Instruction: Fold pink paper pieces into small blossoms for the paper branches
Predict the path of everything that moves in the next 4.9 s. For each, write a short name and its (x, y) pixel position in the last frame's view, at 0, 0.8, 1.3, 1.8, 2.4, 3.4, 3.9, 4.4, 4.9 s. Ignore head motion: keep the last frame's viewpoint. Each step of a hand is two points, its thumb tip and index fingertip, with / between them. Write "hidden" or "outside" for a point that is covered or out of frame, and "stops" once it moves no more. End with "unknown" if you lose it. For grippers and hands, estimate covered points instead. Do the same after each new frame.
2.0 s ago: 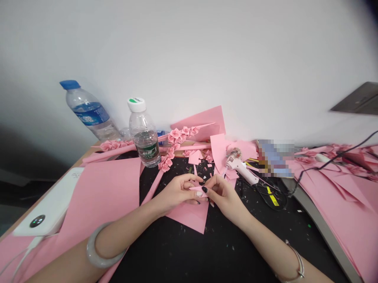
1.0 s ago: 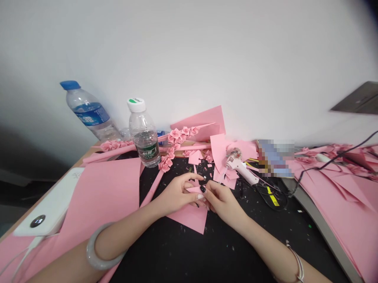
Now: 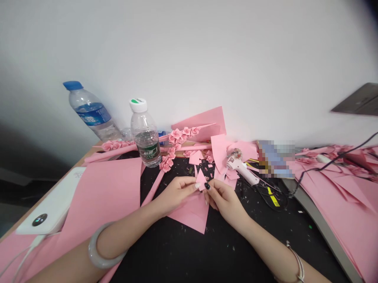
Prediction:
small folded pink paper piece: (201, 181) (201, 187) (198, 184) (202, 191) (203, 195) (202, 187) stops
left hand: (203, 186)/(206, 189) (201, 184)/(206, 189) (203, 186)/(205, 191) (206, 196)/(205, 203) (207, 202)/(206, 210) (203, 190)/(206, 186) stops
right hand: (207, 185)/(210, 198) (211, 190)/(201, 185) (210, 191)/(199, 185) (210, 189)/(208, 191) (206, 189)/(213, 204) (209, 187)/(201, 177) (210, 187)/(201, 178) (208, 188)/(200, 180) (212, 187)/(203, 182)

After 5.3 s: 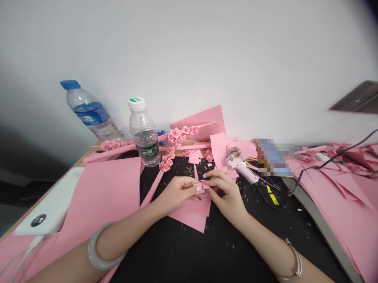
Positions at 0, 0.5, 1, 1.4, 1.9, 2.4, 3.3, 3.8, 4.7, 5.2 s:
left hand: (204, 188)/(207, 188) (200, 183)/(203, 182) (202, 186)/(204, 184) (206, 198)/(204, 185) (201, 188)/(201, 181) (197, 184)/(200, 178) (194, 185)/(200, 181) (198, 182)/(202, 178) (202, 184)/(201, 198) (204, 188)/(203, 195)
right hand: (209, 187)/(202, 185) (211, 196)/(197, 181) (212, 189)/(202, 180) (205, 191)/(213, 204) (210, 185)/(217, 197) (207, 187)/(201, 188) (204, 193)/(202, 194) (209, 186)/(204, 185) (207, 187)/(199, 185) (206, 188)/(199, 183)

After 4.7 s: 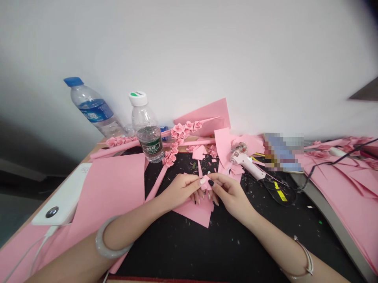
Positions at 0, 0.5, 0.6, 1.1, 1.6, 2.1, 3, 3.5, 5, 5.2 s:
left hand: (206, 180)/(205, 194) (208, 184)/(207, 191) (208, 184)/(207, 191) (209, 184)/(203, 192) (209, 185)/(204, 192) (207, 181)/(210, 186) (208, 184)/(209, 184) (210, 188)/(209, 190) (211, 195)/(204, 194) (211, 192)/(206, 195)
right hand: (211, 183)/(203, 180) (211, 183)/(203, 179) (210, 183)/(203, 179) (209, 183)/(207, 187) (212, 182)/(213, 188) (210, 187)/(203, 173) (211, 184)/(205, 183) (212, 181)/(214, 186) stops

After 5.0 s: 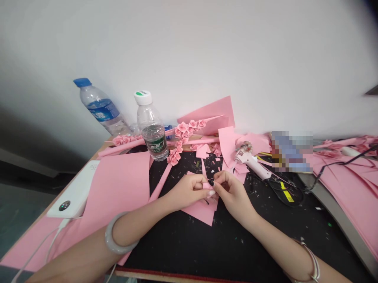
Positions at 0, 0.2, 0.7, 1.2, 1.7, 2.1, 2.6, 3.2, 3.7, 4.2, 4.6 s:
small folded pink paper piece: (209, 187) (209, 187) (208, 186) (209, 188) (212, 187) (209, 178) (209, 179) (208, 179) (207, 178) (208, 180) (209, 181)
left hand: (215, 193)/(208, 192) (215, 191)/(210, 193) (214, 187)/(211, 189) (214, 188)/(212, 191) (214, 187)/(216, 190) (210, 180)/(212, 181) (212, 184)/(209, 183) (211, 178)/(209, 183) (211, 178)/(207, 182) (210, 180)/(209, 181) (212, 184)/(210, 184)
right hand: (213, 183)/(217, 188) (213, 182)/(218, 187) (215, 181)/(218, 189) (214, 180)/(223, 193) (218, 177)/(222, 188) (216, 180)/(216, 178) (214, 180)/(220, 184) (214, 183)/(216, 190) (215, 185)/(216, 192) (217, 180)/(218, 184) (216, 181)/(219, 191)

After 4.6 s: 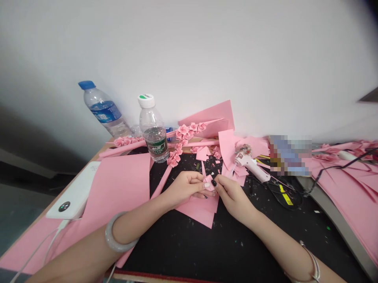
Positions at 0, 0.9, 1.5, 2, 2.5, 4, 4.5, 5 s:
small folded pink paper piece: (209, 183) (210, 183) (206, 185) (207, 187) (209, 188) (209, 194) (208, 179) (208, 183)
left hand: (212, 186)/(210, 186) (215, 191)/(216, 187) (213, 188)/(213, 190) (209, 192)/(213, 197) (216, 195)/(216, 200) (219, 202)/(218, 206) (209, 179)/(214, 182) (208, 180)/(210, 173)
right hand: (216, 183)/(219, 193) (219, 180)/(220, 188) (217, 183)/(211, 182) (213, 188)/(210, 189) (215, 187)/(216, 194) (212, 191)/(220, 203) (219, 180)/(219, 184) (211, 189)/(207, 179)

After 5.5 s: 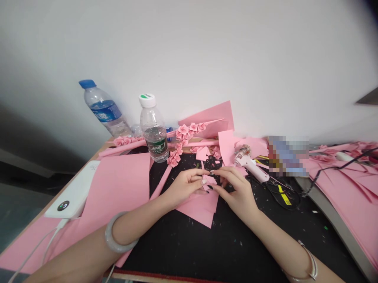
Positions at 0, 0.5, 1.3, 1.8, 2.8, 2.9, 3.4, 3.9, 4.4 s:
small folded pink paper piece: (209, 182) (208, 182) (208, 181) (208, 180) (207, 181) (207, 182) (203, 178) (204, 178) (209, 190)
left hand: (210, 181)/(211, 173) (211, 184)/(214, 175) (210, 183)/(213, 175) (211, 182)/(214, 174) (210, 182)/(213, 177) (209, 180)/(212, 175) (207, 176)/(208, 172) (207, 177)/(208, 173) (213, 191)/(211, 182)
right hand: (214, 184)/(211, 174) (217, 183)/(209, 176) (217, 184)/(211, 178) (220, 181)/(211, 176) (220, 182)/(213, 179) (219, 183)/(211, 178) (219, 186)/(206, 174) (219, 186)/(208, 173) (214, 184)/(223, 196)

